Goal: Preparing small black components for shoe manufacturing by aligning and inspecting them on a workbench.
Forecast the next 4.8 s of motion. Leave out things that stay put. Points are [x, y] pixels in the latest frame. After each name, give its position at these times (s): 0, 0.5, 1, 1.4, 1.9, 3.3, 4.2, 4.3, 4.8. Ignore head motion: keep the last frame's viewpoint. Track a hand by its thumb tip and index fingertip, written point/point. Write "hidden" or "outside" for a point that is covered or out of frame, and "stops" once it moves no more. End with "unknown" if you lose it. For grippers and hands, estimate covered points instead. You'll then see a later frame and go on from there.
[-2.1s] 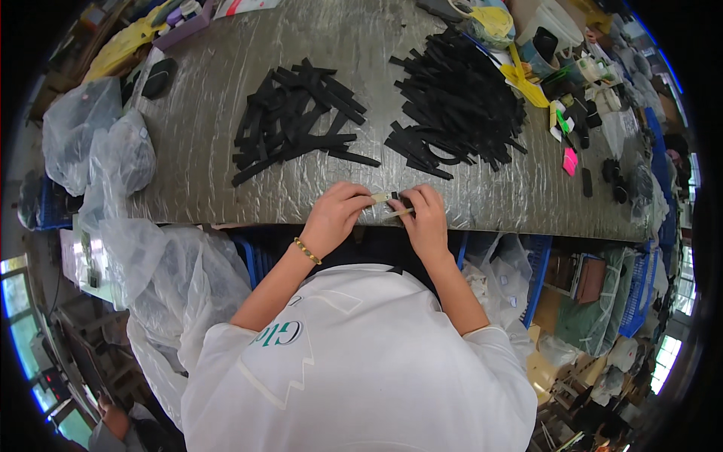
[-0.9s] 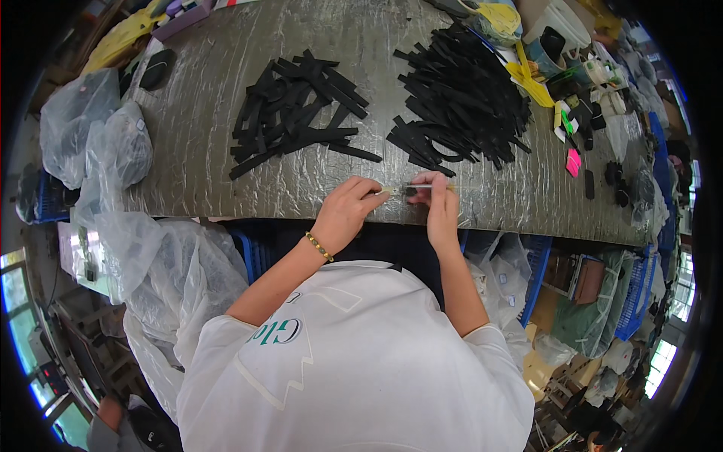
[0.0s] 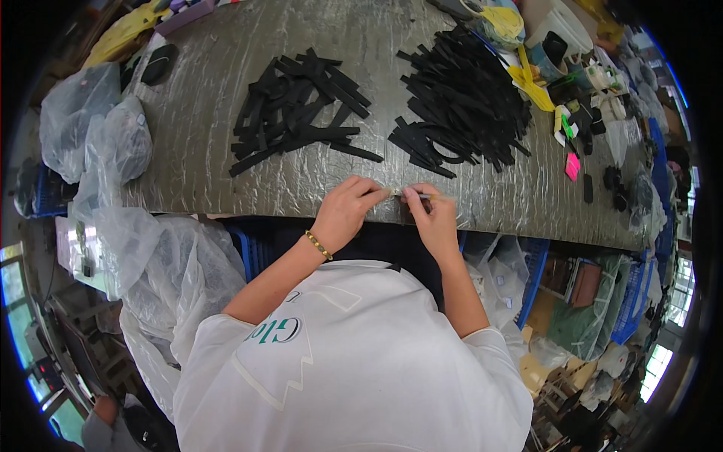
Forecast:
pale yellow flat template: [389, 192] [376, 189] [382, 187] [337, 165] [339, 161] [387, 196] stops
thin silver marking pen: [423, 195] [400, 195] [399, 195] [413, 218] [375, 191] [428, 193] [431, 197] [431, 198] [425, 200]
black strip: hidden hidden [385, 193] [398, 188] [432, 178] stops
black strip: [357, 153] [357, 153] [357, 153] [357, 153] [365, 163] hidden [401, 197] [401, 197] hidden
left hand: [369, 203]/[387, 191] [372, 197]/[381, 176] [369, 197]/[373, 184] [327, 179]/[329, 172] [327, 177]/[326, 169] [366, 211]/[383, 201] stops
right hand: [407, 191]/[404, 194] [389, 192]/[387, 191] [401, 196]/[398, 184] [415, 207]/[420, 193] [381, 182]/[382, 169] [419, 191]/[418, 190] [411, 191]/[408, 194] stops

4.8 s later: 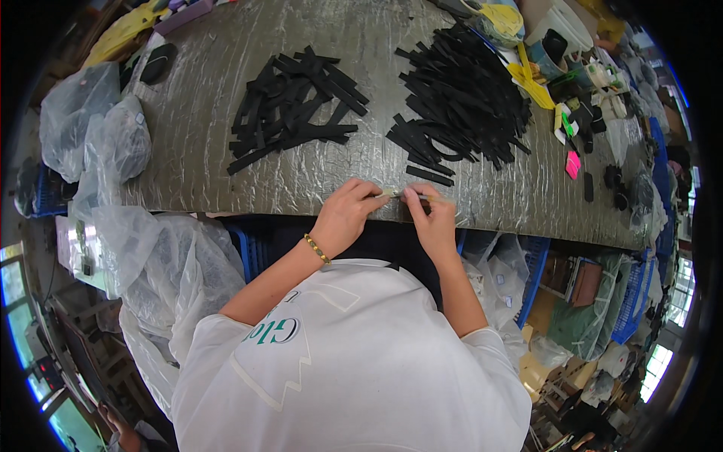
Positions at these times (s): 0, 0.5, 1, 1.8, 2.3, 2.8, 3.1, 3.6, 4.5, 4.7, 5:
pale yellow flat template: [386, 193] [376, 194] [380, 194] [328, 160] [309, 154] [353, 164] [359, 155] [380, 182] [393, 187] stops
thin silver marking pen: [424, 198] [407, 199] [395, 196] [435, 139] [418, 176] [398, 219] [409, 208] [408, 204] [408, 201] [423, 195] [439, 188]
black strip: hidden hidden hidden [415, 134] [431, 139] stops
black strip: [332, 130] [332, 130] [332, 130] [332, 130] [351, 132] [378, 181] [390, 175] [387, 188] [402, 192] stops
left hand: [365, 210]/[386, 198] [369, 202]/[381, 169] [369, 200]/[378, 182] [316, 174]/[312, 167] [303, 171]/[297, 164] [344, 179]/[343, 170] [351, 163]/[348, 154] [365, 190]/[367, 183] [373, 202]/[386, 192] [374, 202]/[390, 192] [372, 202]/[394, 192]
right hand: [406, 193]/[405, 193] [385, 197]/[385, 195] [398, 200]/[397, 186] [439, 150]/[444, 144] [381, 151]/[380, 142] [405, 200]/[404, 188] [415, 194]/[416, 182] [403, 200]/[407, 183] [405, 197]/[409, 190] [420, 186]/[420, 185] [430, 180]/[421, 188]

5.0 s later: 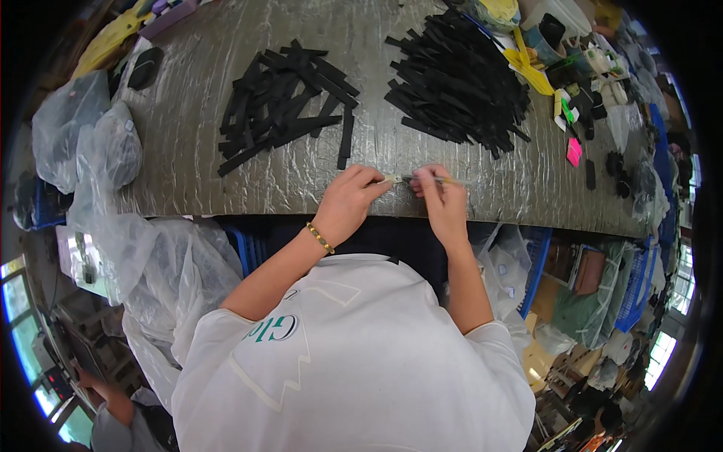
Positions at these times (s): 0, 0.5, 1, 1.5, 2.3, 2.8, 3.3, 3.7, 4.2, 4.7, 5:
pale yellow flat template: [390, 179] [388, 179] [382, 181] [385, 180] [309, 144] [311, 144] [371, 183] [377, 186] stops
thin silver marking pen: [436, 180] [430, 182] [414, 184] [405, 186] [417, 181] [350, 150] [390, 219] [396, 197] [402, 196] [433, 182] [426, 184]
black strip: [398, 183] [399, 181] hidden hidden [411, 145] [428, 137] stops
black strip: [319, 122] [319, 122] [319, 122] [319, 122] [319, 122] [352, 154] [373, 190] [389, 186] stops
left hand: [368, 196]/[390, 185] [370, 196]/[391, 185] [370, 189]/[390, 162] [370, 187]/[389, 160] [300, 163]/[298, 155] [300, 163]/[296, 154] [353, 194]/[356, 185] [358, 197]/[366, 190] [361, 203]/[374, 192] [362, 204]/[381, 191] [362, 204]/[384, 191]
right hand: [426, 172]/[418, 179] [409, 178]/[408, 180] [395, 184]/[393, 183] [407, 186]/[398, 172] [410, 181]/[413, 164] [353, 154]/[358, 146] [398, 203]/[392, 188] [387, 196]/[396, 179] [392, 195]/[401, 189] [425, 174]/[421, 177] [401, 184]/[402, 182]

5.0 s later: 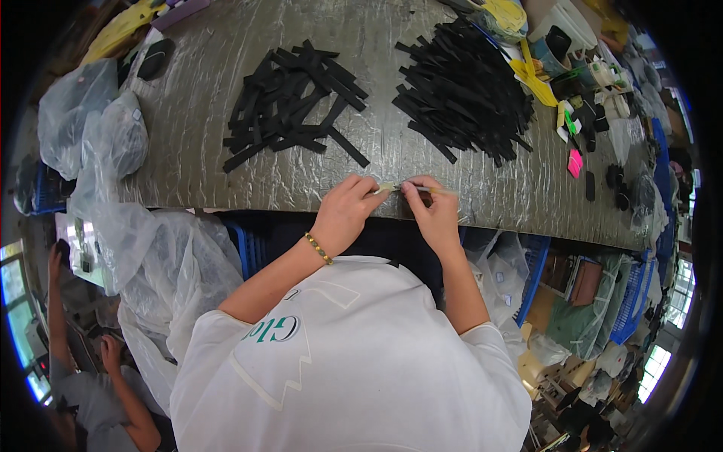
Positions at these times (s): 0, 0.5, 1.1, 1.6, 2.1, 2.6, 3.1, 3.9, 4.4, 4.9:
pale yellow flat template: [385, 188] [385, 187] [376, 188] [378, 184] [315, 149] [355, 173] [380, 181] stops
thin silver marking pen: [429, 189] [423, 190] [400, 193] [393, 185] [418, 180] [392, 196] [401, 190] [397, 194] [434, 174] [418, 179]
black strip: [349, 147] [349, 147] [349, 147] [349, 147] [349, 147] [365, 182] [393, 182] [393, 180] hidden hidden
black strip: [398, 189] hidden hidden [372, 191] [417, 145] [427, 142] stops
left hand: [365, 205]/[388, 193] [365, 203]/[388, 191] [369, 196]/[383, 165] [363, 192]/[367, 178] [309, 167]/[308, 158] [340, 183]/[342, 173] [361, 195]/[370, 185] [353, 196]/[371, 184] [355, 196]/[378, 181] [356, 196]/[377, 181]
right hand: [405, 187]/[405, 186] [405, 188]/[405, 186] [387, 192]/[387, 189] [396, 191]/[393, 174] [413, 180]/[418, 164] [391, 192]/[393, 177] [394, 195]/[397, 178] [393, 191]/[398, 182] [421, 167]/[420, 162] [398, 178]/[398, 178]

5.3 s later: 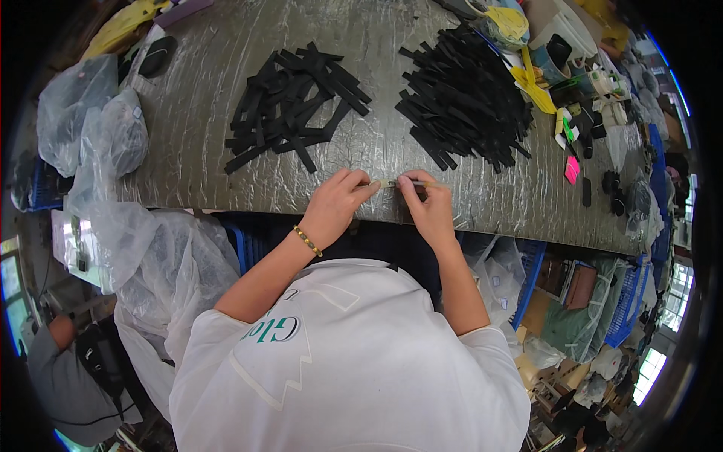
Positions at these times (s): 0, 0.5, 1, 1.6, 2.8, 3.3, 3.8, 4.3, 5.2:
pale yellow flat template: [382, 183] [372, 183] [372, 183] [373, 166] [358, 184] [358, 184] [358, 184] [356, 187] [364, 190]
thin silver marking pen: [420, 183] [409, 186] [404, 180] [400, 164] [390, 210] [395, 209] [402, 205] [396, 197] [390, 190]
black strip: hidden hidden hidden [367, 183] [375, 177] [385, 176] [389, 176] [378, 168] [382, 165]
left hand: [357, 200]/[377, 186] [360, 191]/[378, 171] [360, 190]/[376, 164] [350, 176]/[353, 166] [354, 198]/[365, 179] [365, 200]/[379, 181] [366, 198]/[380, 179] [340, 196]/[343, 164] [358, 194]/[365, 177]
right hand: [401, 181]/[400, 183] [385, 187]/[385, 185] [394, 182]/[393, 177] [399, 170]/[396, 154] [388, 205]/[399, 176] [393, 205]/[404, 176] [401, 201]/[408, 177] [400, 189]/[397, 166] [412, 182]/[395, 162]

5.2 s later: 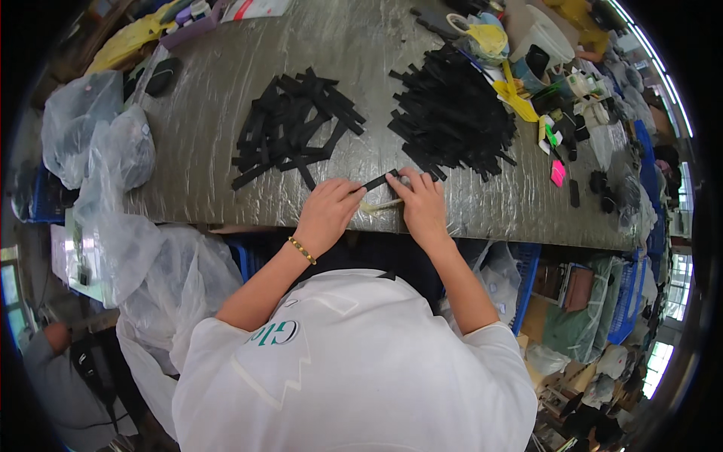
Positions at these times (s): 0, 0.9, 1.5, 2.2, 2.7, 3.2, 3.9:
pale yellow flat template: [361, 205] [378, 194] [380, 195] [389, 195] [391, 195] stops
thin silver marking pen: [386, 205] [429, 200] [389, 214] [397, 215] [441, 191] [429, 198] [431, 197]
black strip: [377, 181] [382, 183] [386, 193] [400, 196] hidden hidden hidden
left hand: [357, 209]/[363, 193] [363, 199]/[359, 194] [369, 202]/[375, 194] [373, 207]/[383, 198] [373, 208]/[389, 199] [376, 209]/[392, 198] [374, 207]/[393, 195]
right hand: [406, 196]/[389, 177] [426, 190]/[431, 172] [389, 203]/[392, 194] [395, 205]/[403, 200] [434, 184]/[432, 185] [407, 195]/[407, 196] [409, 194]/[408, 195]

